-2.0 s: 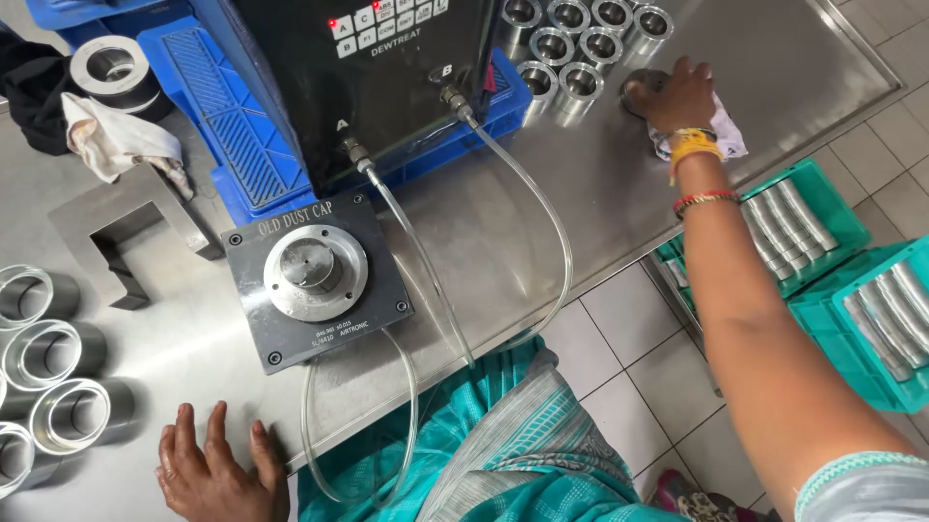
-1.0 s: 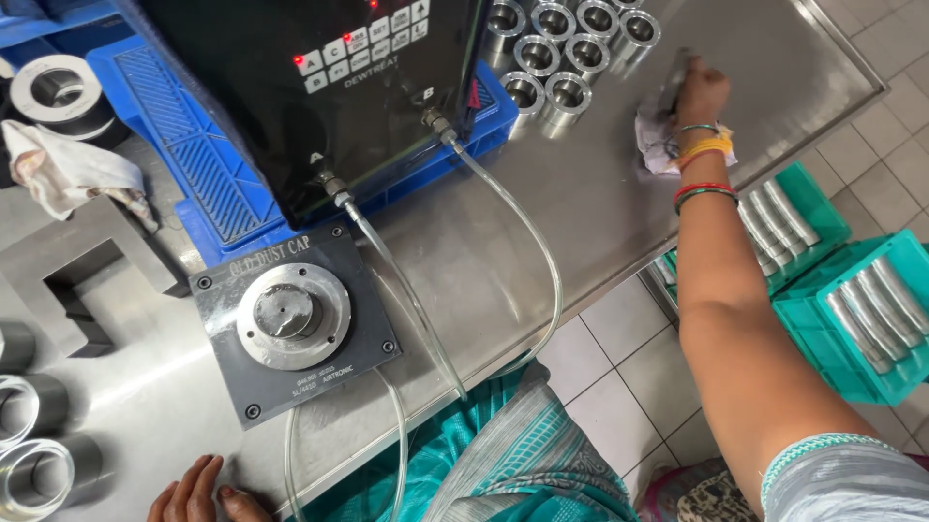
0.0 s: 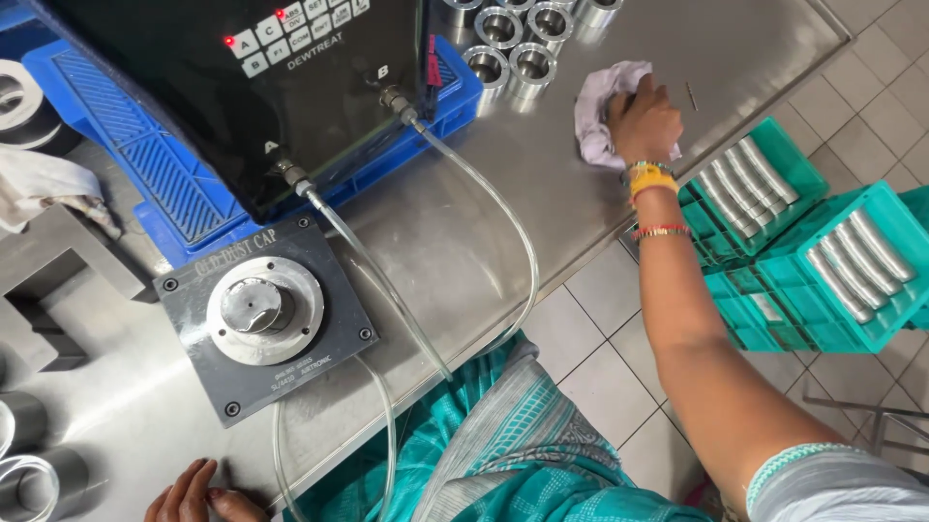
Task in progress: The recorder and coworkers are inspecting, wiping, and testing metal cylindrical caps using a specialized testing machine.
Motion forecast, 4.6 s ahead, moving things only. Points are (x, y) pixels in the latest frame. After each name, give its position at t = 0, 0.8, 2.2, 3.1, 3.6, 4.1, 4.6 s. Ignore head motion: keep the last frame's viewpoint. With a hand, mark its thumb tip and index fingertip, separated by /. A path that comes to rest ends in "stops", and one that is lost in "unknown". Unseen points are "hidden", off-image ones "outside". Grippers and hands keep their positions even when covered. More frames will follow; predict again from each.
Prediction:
dark round plug gauge: (626, 110) (610, 143) stops
pale lilac cloth: (598, 113) (568, 156) stops
small thin metal pin: (691, 97) hidden (594, 49) (567, 70) (567, 36) (548, 47) (538, 54)
left hand: (214, 488)/(207, 467) (217, 493)/(209, 474) (227, 504)/(226, 476) (223, 510)/(221, 478) stops
right hand: (623, 93)/(645, 86) (692, 97)/(715, 84) (597, 45)/(598, 39) (577, 66)/(568, 67) (567, 38)/(568, 39) (552, 40)/(551, 46) (530, 56)/(528, 60)

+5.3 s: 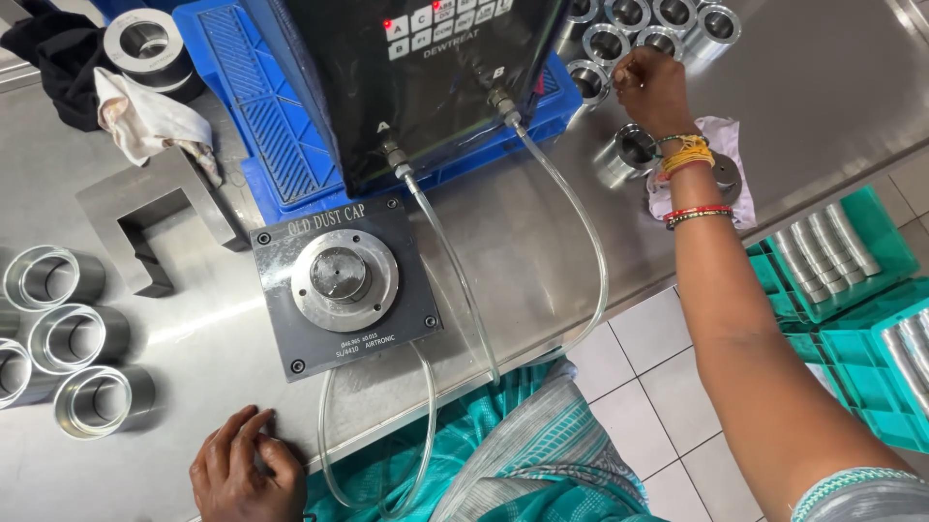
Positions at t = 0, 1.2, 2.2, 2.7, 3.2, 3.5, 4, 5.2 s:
small thin metal pin: (620, 81) hidden hidden (678, 64) hidden hidden hidden hidden
shiny cylindrical metal cap: (585, 84) (596, 114) (611, 128) stops
right hand: (624, 71)/(621, 74) (609, 87)/(609, 82) (642, 87)/(640, 87) (689, 52)/(686, 55) (666, 28)/(667, 29) (669, 41)/(659, 45) (659, 30)/(657, 35) (681, 47)/(677, 47)

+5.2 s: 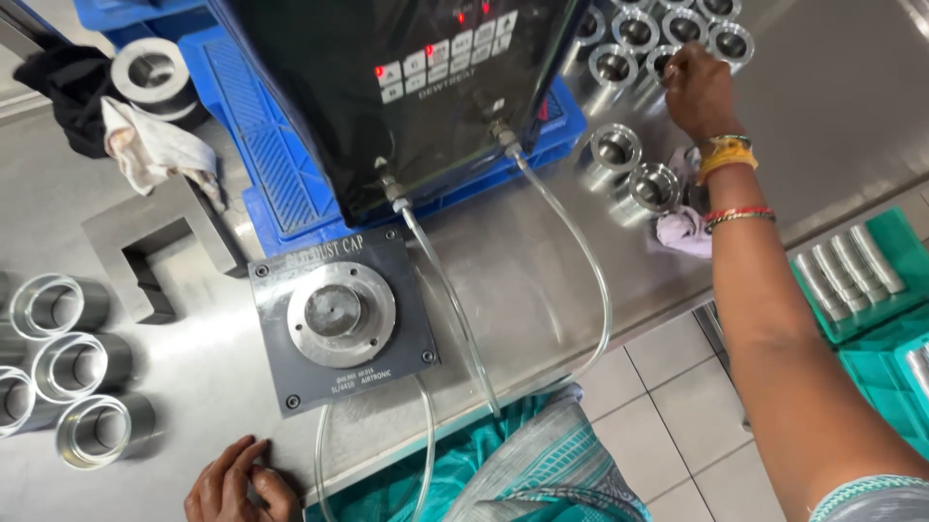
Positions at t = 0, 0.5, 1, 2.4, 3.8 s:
shiny cylindrical metal cap: (663, 67) (666, 151) stops
right hand: (677, 69)/(673, 69) (626, 74)/(628, 74) (621, 54)/(617, 59) (628, 51)/(626, 52) (659, 16)/(661, 19)

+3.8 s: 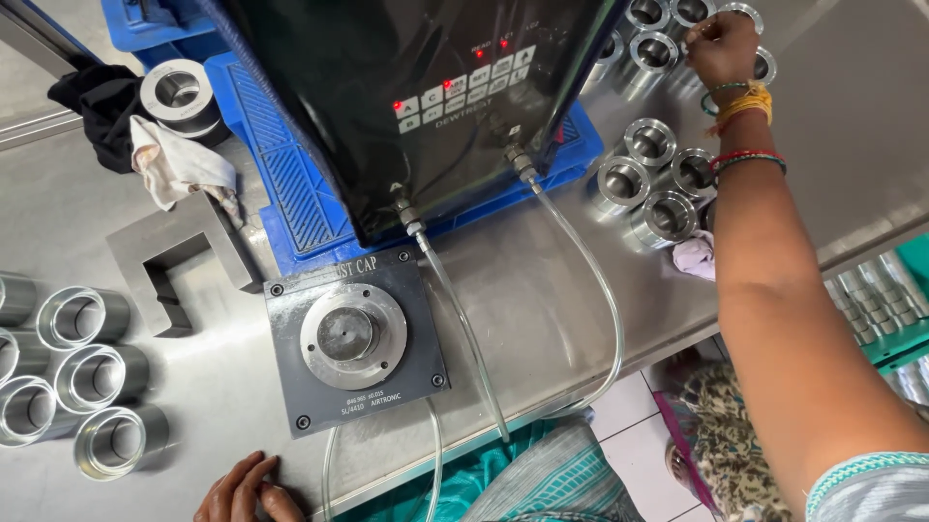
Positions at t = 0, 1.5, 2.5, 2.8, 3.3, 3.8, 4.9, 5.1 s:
shiny cylindrical metal cap: (652, 55) (652, 55) (679, 63) (693, 97) (738, 140) (731, 209) (614, 275) (569, 285)
right hand: (690, 32)/(692, 34) (726, 67)/(726, 68) (663, 55)/(681, 34) (668, 82)/(704, 76) (715, 131)/(720, 125) (716, 227)/(718, 177) (577, 281)/(614, 239) (588, 260)/(620, 217)

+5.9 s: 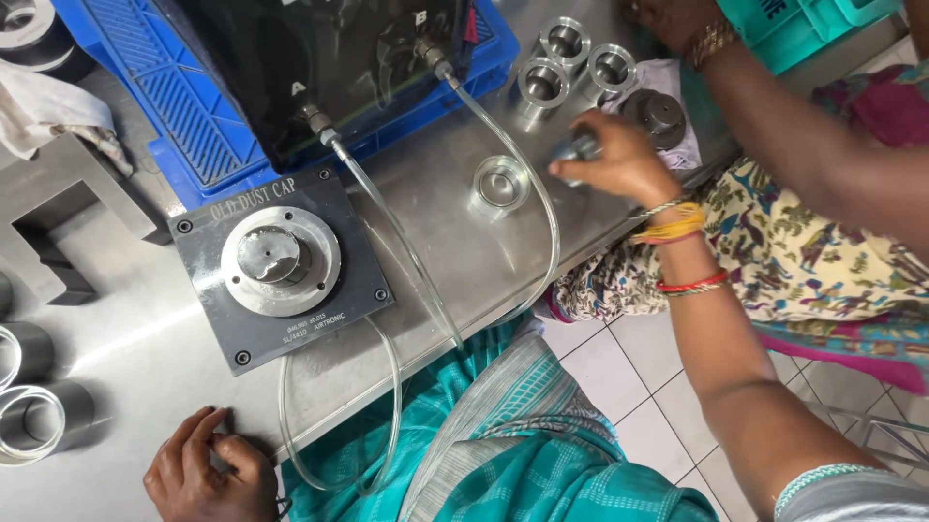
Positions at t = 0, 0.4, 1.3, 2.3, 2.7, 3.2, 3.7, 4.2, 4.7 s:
shiny cylindrical metal cap: (579, 151) (665, 93) (549, 149) (515, 140) stops
shiny cylindrical metal cap: (541, 87) (541, 87) (541, 87) (562, 96) (667, 92) (669, 101) (672, 88) (538, 197) (538, 197)
shiny cylindrical metal cap: (610, 71) (610, 71) (610, 71) (610, 71) (610, 71) (610, 71) (610, 71) (610, 71) (573, 92)
right hand: (557, 170)/(578, 125) (642, 125)/(650, 67) (536, 178)/(544, 125) (542, 124)/(565, 81) (649, 116)/(667, 62) (649, 129)/(653, 68) (642, 110)/(685, 58) (556, 149)/(581, 106) (592, 51)/(594, 40)

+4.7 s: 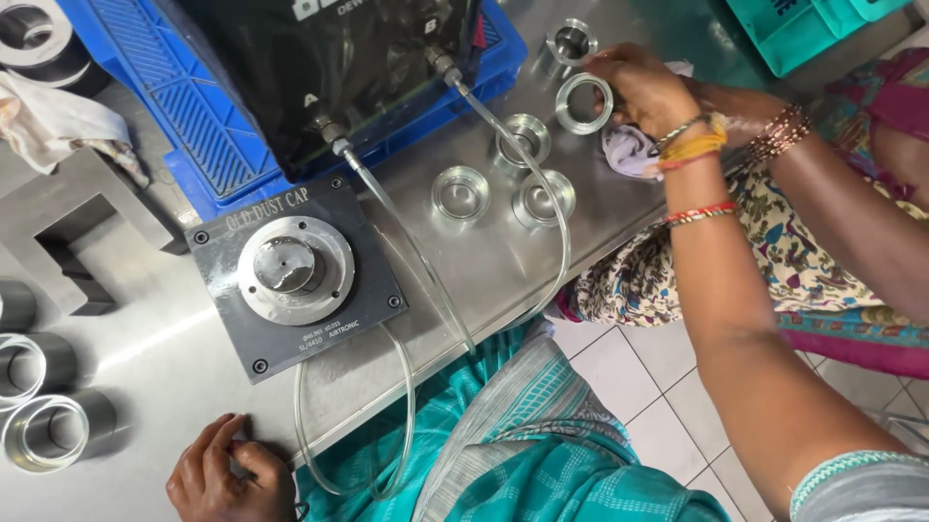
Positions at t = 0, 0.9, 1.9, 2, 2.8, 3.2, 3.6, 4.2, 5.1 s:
shiny cylindrical metal cap: (585, 101) (667, 105) (669, 103) (669, 99) (694, 88) (683, 119) (683, 114) (683, 112) (544, 176)
right hand: (604, 62)/(605, 52) (656, 133)/(660, 90) (644, 106)/(676, 83) (641, 107)/(672, 84) (671, 115)/(699, 67) (681, 156)/(673, 101) (672, 146)/(666, 97) (663, 148)/(680, 90) (579, 84)/(554, 24)

